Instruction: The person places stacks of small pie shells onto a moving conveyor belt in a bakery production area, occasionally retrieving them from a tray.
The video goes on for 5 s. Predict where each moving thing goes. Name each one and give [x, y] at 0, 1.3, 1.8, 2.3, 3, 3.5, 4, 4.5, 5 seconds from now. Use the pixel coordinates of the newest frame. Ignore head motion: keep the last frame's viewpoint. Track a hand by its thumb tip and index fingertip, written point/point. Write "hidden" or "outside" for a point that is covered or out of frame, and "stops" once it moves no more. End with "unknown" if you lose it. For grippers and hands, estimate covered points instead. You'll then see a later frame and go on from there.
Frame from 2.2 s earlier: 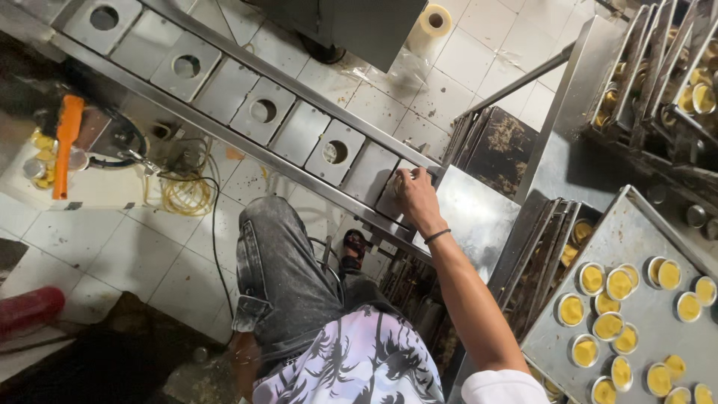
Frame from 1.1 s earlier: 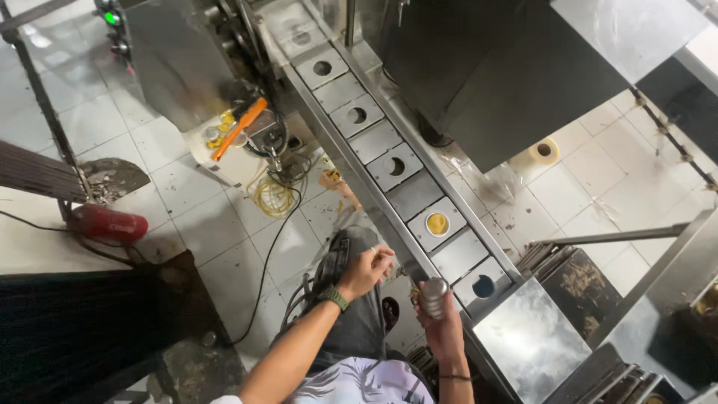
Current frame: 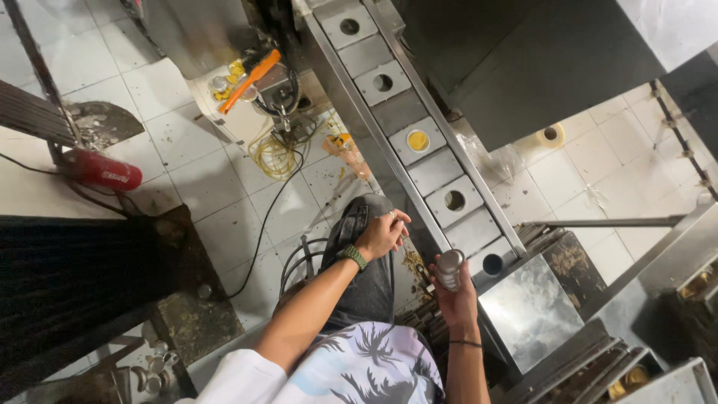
stack of small pie shells in metal tins: [450, 269] [502, 224] [515, 227] [517, 235] [530, 241] [530, 250] [526, 243] [516, 244] [537, 255]
right hand: [467, 266]/[450, 258] [447, 244]/[470, 222] [464, 244]/[485, 223] [456, 249]/[480, 230] [468, 247]/[494, 231] [473, 259]/[497, 241] [472, 252]/[487, 230] [454, 250]/[474, 229] [476, 258]/[489, 241]

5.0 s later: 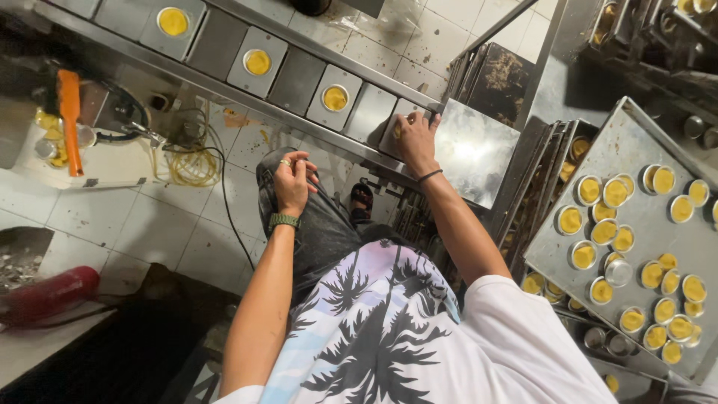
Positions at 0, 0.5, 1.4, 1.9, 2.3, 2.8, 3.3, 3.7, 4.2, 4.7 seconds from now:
stack of small pie shells in metal tins: [402, 130] [527, 125] [527, 125] [527, 125] [527, 125] hidden hidden hidden hidden hidden
stack of small pie shells in metal tins: hidden hidden [630, 270] [626, 280] [611, 298] [597, 268] [592, 250] [593, 226] [571, 212] [430, 145]
right hand: [398, 145]/[398, 122] [485, 166]/[493, 151] [610, 264]/[644, 271] [633, 280]/[629, 277] [587, 298]/[627, 295] [571, 271]/[606, 258] [566, 257]/[597, 246] [573, 244]/[598, 215] [551, 228]/[569, 202] [419, 168]/[427, 134]

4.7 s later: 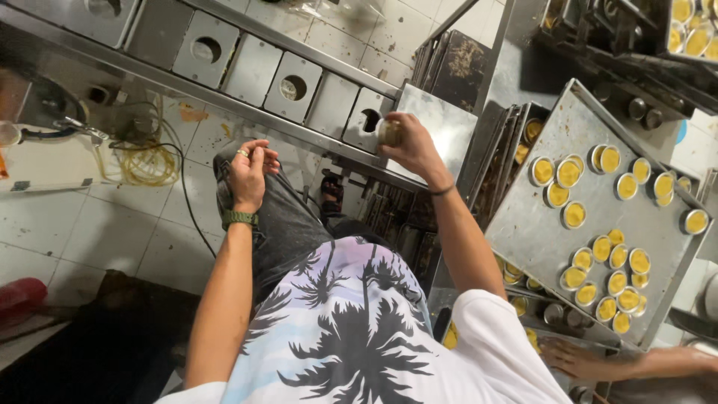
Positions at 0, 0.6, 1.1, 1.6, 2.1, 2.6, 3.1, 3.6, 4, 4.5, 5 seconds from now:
stack of small pie shells in metal tins: [388, 132] [340, 98] [351, 99] [328, 102] [341, 104] [332, 108] [336, 122] [357, 113] [341, 117] [358, 119] [342, 115]
left hand: [259, 148]/[268, 143] [242, 167]/[252, 159] [243, 170]/[254, 162] [249, 166]/[260, 160] stops
right hand: [378, 157]/[384, 121] [347, 121]/[347, 98] [363, 127]/[366, 109] [350, 143]/[351, 104] [367, 135]/[365, 108] [358, 135]/[355, 106] [349, 146]/[349, 114] [367, 131]/[368, 110] [350, 140]/[349, 106] [363, 135]/[368, 109] [347, 133]/[347, 109]

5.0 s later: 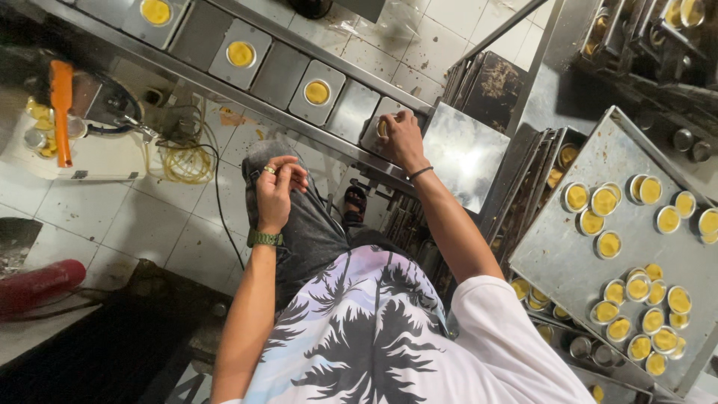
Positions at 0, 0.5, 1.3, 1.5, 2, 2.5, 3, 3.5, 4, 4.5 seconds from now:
stack of small pie shells in metal tins: [385, 129] [382, 136] [424, 120] [523, 108] stops
stack of small pie shells in metal tins: hidden hidden hidden hidden [595, 200] [577, 235] [561, 222] [622, 241] [628, 186] [626, 189]
right hand: [378, 145]/[380, 122] [372, 159]/[382, 125] [376, 150]/[389, 111] [428, 147]/[443, 128] [579, 205]/[605, 197] [557, 245]/[578, 226] [543, 236]/[564, 212] [599, 245]/[622, 238] [604, 198]/[632, 180] [603, 202]/[640, 182]

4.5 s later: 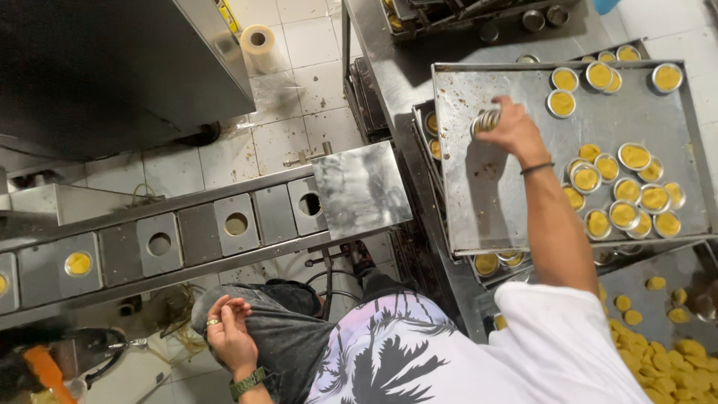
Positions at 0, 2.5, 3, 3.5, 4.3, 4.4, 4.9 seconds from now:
stack of small pie shells in metal tins: [486, 122] hidden hidden [341, 259] [259, 217] [256, 212] [268, 214]

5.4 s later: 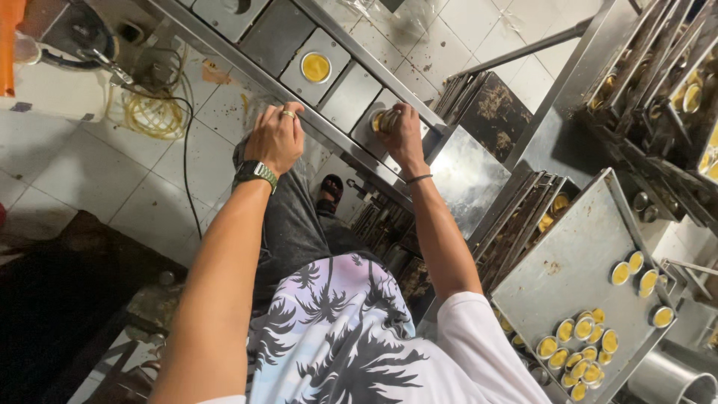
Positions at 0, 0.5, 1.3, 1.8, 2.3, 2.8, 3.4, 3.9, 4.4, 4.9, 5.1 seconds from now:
stack of small pie shells in metal tins: [387, 121] [386, 137] [399, 140] [379, 136] [357, 121] [325, 97] [328, 72] [367, 111] [358, 94] [377, 117] [381, 121]
right hand: [375, 140]/[394, 110] [377, 156]/[392, 124] [390, 162]/[404, 127] [373, 160]/[386, 129] [356, 144]/[362, 109] [324, 124]/[330, 92] [326, 98]/[322, 60] [359, 133]/[368, 94] [337, 110]/[364, 77] [353, 135]/[385, 104] [354, 139]/[385, 108]

